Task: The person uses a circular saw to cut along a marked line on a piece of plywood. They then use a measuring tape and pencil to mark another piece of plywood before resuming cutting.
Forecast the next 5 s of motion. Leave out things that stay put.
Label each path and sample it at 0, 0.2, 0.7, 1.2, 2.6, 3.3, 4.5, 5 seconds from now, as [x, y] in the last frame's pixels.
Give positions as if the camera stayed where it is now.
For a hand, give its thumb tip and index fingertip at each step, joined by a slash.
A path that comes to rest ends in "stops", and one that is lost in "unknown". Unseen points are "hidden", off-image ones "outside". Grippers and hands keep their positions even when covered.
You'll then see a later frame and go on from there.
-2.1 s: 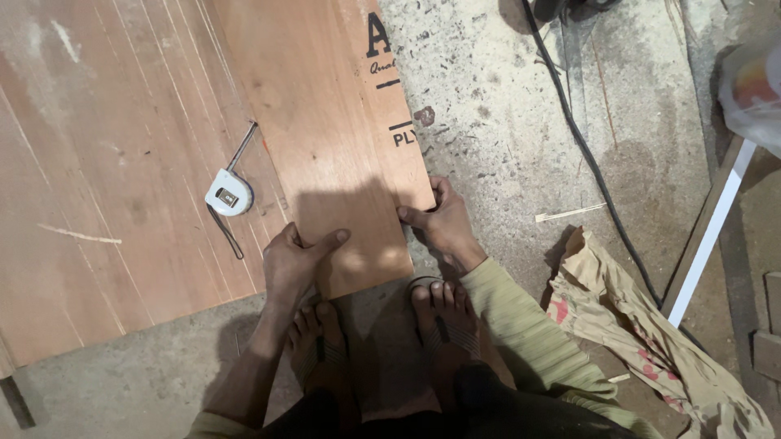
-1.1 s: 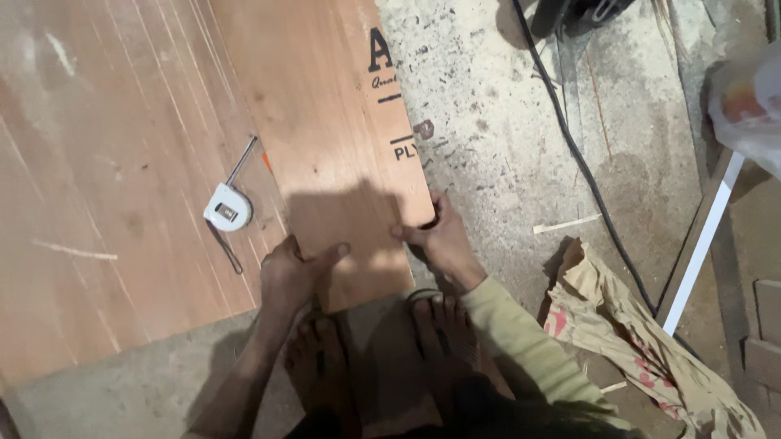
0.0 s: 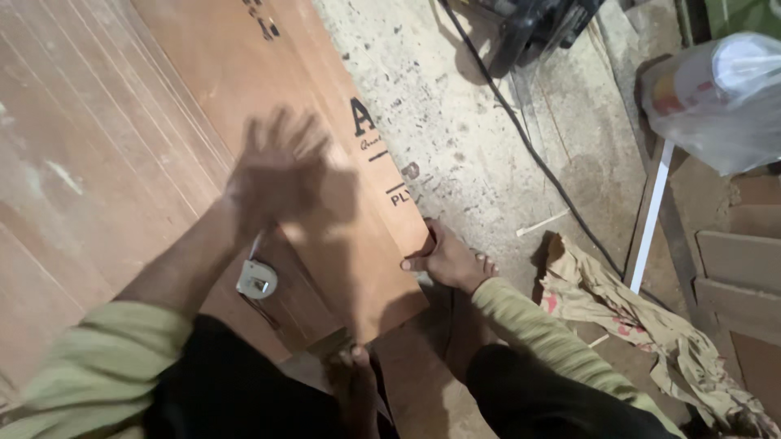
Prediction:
long plywood strip: [290, 152] [293, 150] [296, 144] [230, 60] stops
black and yellow circular saw: [537, 27] [537, 27] [537, 27] [537, 27] [537, 27] [529, 33] [480, 270] [474, 268]
left hand: [323, 194]/[327, 137] [337, 268]/[380, 246] [346, 285]/[366, 235] [297, 155]/[275, 75] [257, 50]/[231, 9] [274, 85]/[253, 37] [307, 150]/[264, 74] [306, 154]/[265, 76]
right hand: [403, 265]/[414, 223] [403, 270]/[415, 232] [406, 268]/[422, 228] [402, 271]/[424, 229] [425, 62]/[411, 62] [556, 43]/[549, 29] [485, 323]/[489, 299] [480, 311]/[487, 290]

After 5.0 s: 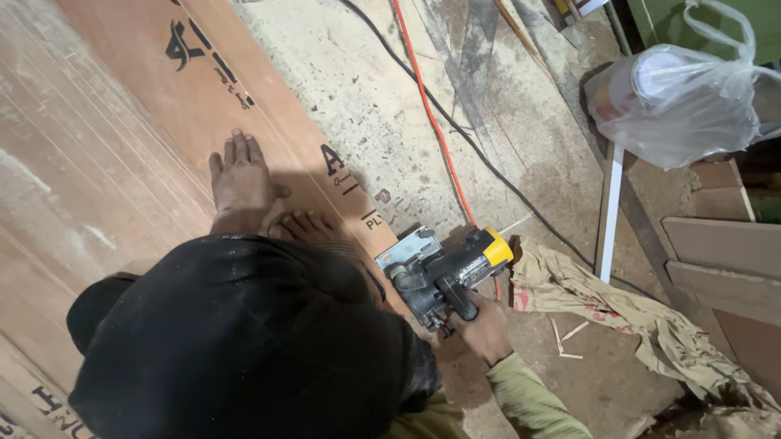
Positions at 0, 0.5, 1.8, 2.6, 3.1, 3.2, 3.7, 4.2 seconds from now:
black and yellow circular saw: [442, 276] [437, 271] [425, 251] [416, 234] [409, 223] [407, 220] [398, 207] [388, 193]
left hand: [288, 193]/[245, 135] [285, 191]/[243, 131] [287, 190]/[243, 128] [280, 187]/[239, 122] [274, 177]/[241, 122] [274, 175]/[240, 120] [279, 181]/[215, 98] [276, 182]/[213, 93]
right hand: [449, 313]/[456, 293] [446, 306]/[452, 290] [427, 283]/[441, 277] [415, 264]/[430, 258] [410, 253]/[424, 243] [409, 251]/[422, 238] [399, 237]/[412, 227] [387, 220]/[399, 210]

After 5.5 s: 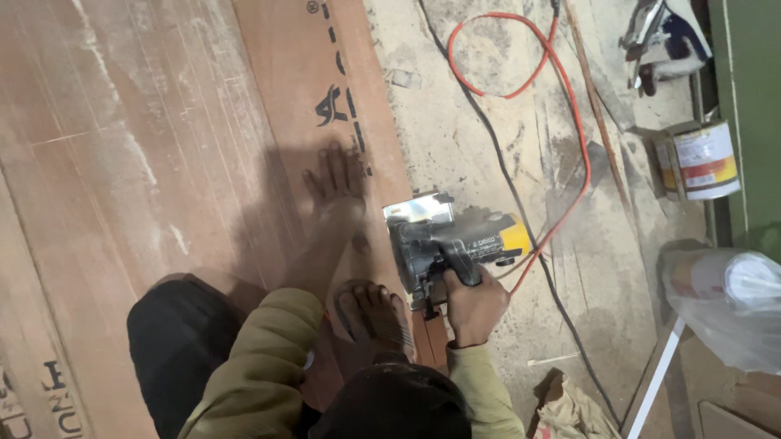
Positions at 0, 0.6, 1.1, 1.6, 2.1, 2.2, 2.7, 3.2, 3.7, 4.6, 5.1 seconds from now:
black and yellow circular saw: [449, 248] [438, 204] [429, 175] [415, 139] [401, 101] [398, 93] [391, 61] [382, 16] outside outside outside
left hand: [361, 225]/[347, 151] [364, 250]/[345, 153] [364, 254]/[344, 153] [366, 247]/[346, 151] [361, 249]/[346, 151] [358, 240]/[347, 152] [345, 209]/[349, 149] [321, 96]/outside [305, 16]/outside [304, 6]/outside outside
right hand: [450, 271]/[465, 269] [440, 222]/[454, 220] [430, 183]/[447, 182] [418, 138]/[439, 138] [408, 97]/[428, 102] [407, 89]/[426, 96] [398, 49]/[415, 60] [387, 7]/[407, 12] outside outside outside

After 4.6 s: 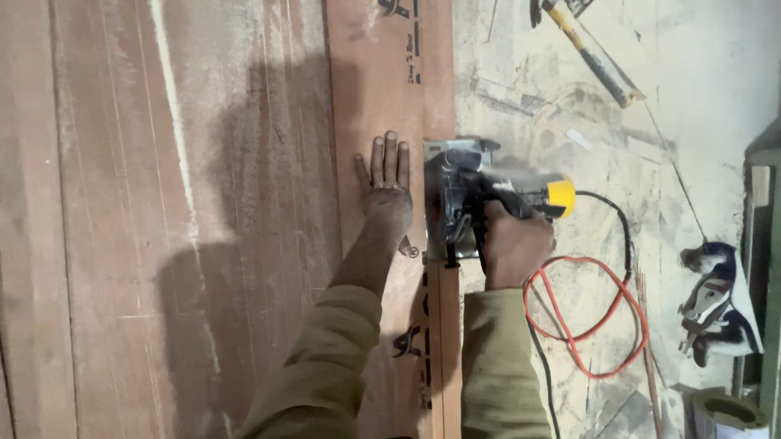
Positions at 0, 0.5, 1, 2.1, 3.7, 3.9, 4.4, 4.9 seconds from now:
black and yellow circular saw: [483, 195] [486, 137] [482, 89] outside outside outside outside outside
left hand: [404, 256]/[400, 144] [406, 220]/[398, 150] [394, 188]/[402, 141] [387, 193]/[403, 139] [414, 191]/[410, 147] [406, 195]/[402, 138] outside outside
right hand: [495, 203]/[505, 205] [495, 141]/[507, 150] [493, 85]/[507, 100] outside outside outside outside outside

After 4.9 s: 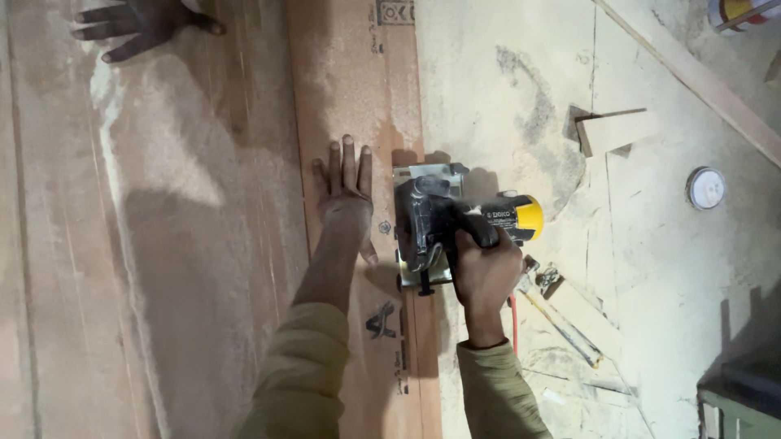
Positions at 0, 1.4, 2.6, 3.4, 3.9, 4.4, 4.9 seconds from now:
black and yellow circular saw: [454, 223] [455, 143] [448, 62] [438, 0] outside outside outside
left hand: [373, 265]/[361, 148] [375, 246]/[367, 142] [384, 237]/[364, 140] [369, 198]/[369, 152] [362, 198]/[355, 180] [339, 196]/[338, 172] [338, 191]/[336, 178]
right hand: [464, 229]/[476, 224] [459, 148]/[474, 150] [455, 62]/[467, 69] outside outside outside outside

